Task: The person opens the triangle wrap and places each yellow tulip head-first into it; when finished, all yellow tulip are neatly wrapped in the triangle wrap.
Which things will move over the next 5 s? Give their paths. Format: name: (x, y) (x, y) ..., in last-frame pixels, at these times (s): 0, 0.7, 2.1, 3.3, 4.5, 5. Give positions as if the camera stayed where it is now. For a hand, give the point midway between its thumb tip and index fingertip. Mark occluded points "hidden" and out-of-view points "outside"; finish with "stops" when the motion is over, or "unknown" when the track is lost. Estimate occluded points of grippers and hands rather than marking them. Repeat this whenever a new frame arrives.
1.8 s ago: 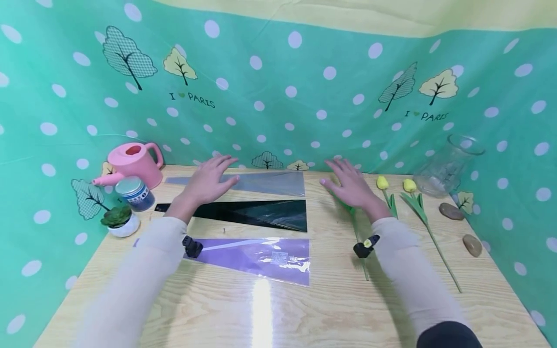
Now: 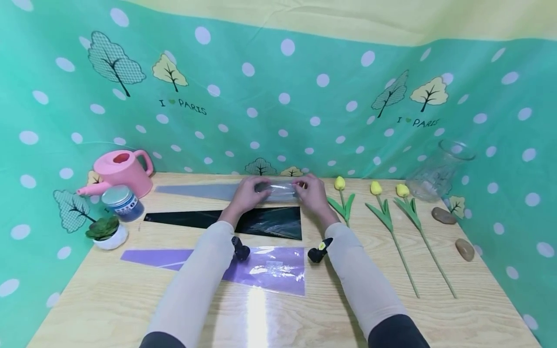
yellow tulip with green stem: (347, 222) (347, 222) (358, 200) (350, 176) (314, 184) (311, 191)
right hand: (289, 185) (329, 201) (353, 210) (331, 179) (300, 187) (319, 182)

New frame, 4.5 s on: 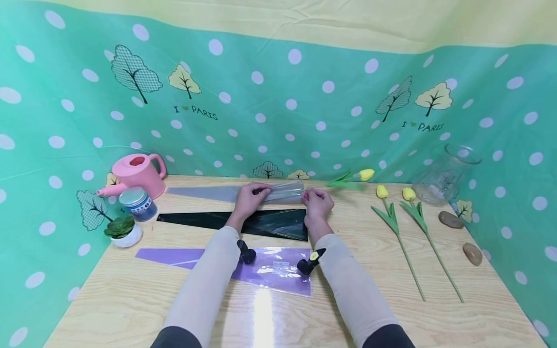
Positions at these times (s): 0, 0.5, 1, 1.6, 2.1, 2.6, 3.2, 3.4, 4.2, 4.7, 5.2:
yellow tulip with green stem: (320, 187) (317, 193) (317, 193) (319, 191) (312, 189) (304, 189) (295, 190) (294, 190) (292, 192) (291, 192) (286, 191)
right hand: (306, 189) (325, 185) (345, 183) (343, 183) (338, 183) (327, 185) (316, 189) (314, 189) (339, 182) (334, 191) (328, 187)

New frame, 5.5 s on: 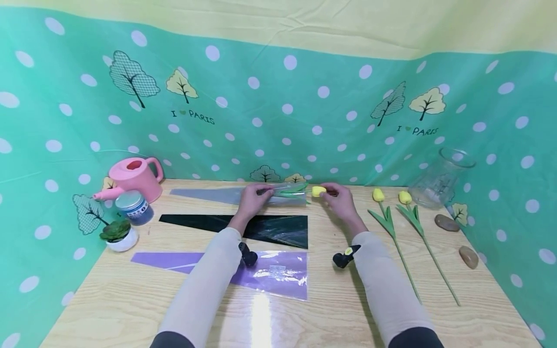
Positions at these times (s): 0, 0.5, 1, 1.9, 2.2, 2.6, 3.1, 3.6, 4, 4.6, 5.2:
yellow tulip with green stem: (276, 194) (265, 194) (257, 194) (247, 194) stops
left hand: (271, 190) (269, 189) (269, 189) (264, 187) (265, 186) (265, 186) (265, 183) (262, 188) (271, 213) (266, 219) (264, 218)
right hand: (318, 190) (306, 190) (299, 192) (295, 190) (306, 198) (301, 226) (299, 230) (299, 228) (296, 222) (295, 213) (332, 209)

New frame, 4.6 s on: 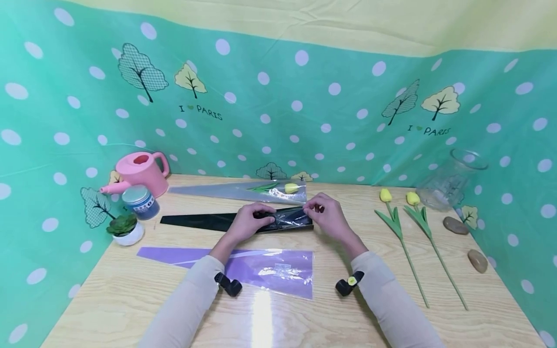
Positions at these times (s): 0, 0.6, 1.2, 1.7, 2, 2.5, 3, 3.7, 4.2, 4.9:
yellow tulip with green stem: (403, 242) (403, 242) (403, 242) (403, 242) (401, 241) (398, 218) (388, 205) (348, 207) (337, 212) (328, 220)
right hand: (302, 212) (339, 208) (406, 231) (405, 245) (404, 245) (394, 227) (377, 210) (340, 209) (327, 214) (352, 211)

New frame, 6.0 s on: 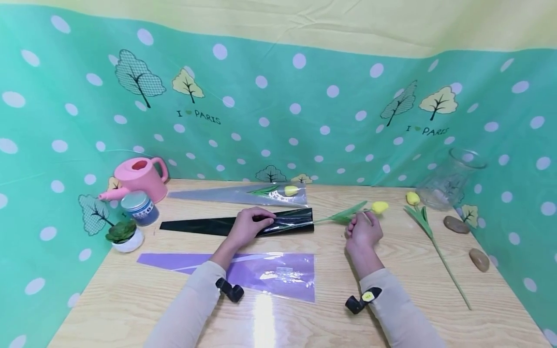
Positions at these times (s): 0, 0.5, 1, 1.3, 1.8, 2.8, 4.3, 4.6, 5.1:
yellow tulip with green stem: (325, 219) (319, 214) (305, 217) (302, 217) (301, 221) (299, 222) (264, 221) (260, 222) (255, 220)
right hand: (360, 212) (352, 210) (334, 215) (332, 217) (349, 195) (352, 219) (315, 224) (312, 225) (311, 224)

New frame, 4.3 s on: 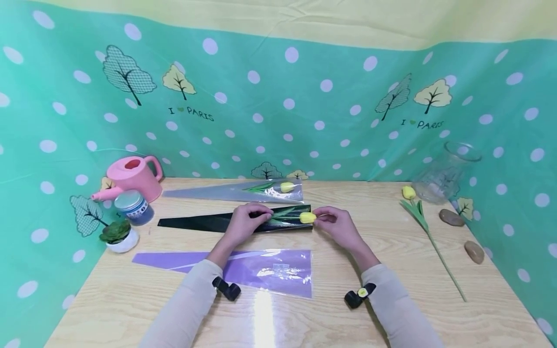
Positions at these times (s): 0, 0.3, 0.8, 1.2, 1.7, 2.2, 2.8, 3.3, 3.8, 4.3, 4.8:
purple triangular flower wrap: (241, 269) (241, 269) (241, 269) (241, 269) (241, 268) (243, 262) (244, 262) (243, 259) (244, 256) (236, 246) (235, 247)
yellow tulip with green stem: (260, 218) (256, 219) (251, 217) (246, 216) stops
left hand: (268, 215) (269, 216) (267, 213) (264, 211) (261, 209) (271, 244) (272, 256) (272, 256) (271, 251) (260, 240) (260, 240)
right hand: (311, 220) (308, 221) (306, 221) (308, 239) (300, 272) (302, 262) (304, 257) (304, 250) (324, 231) (412, 224) (437, 240)

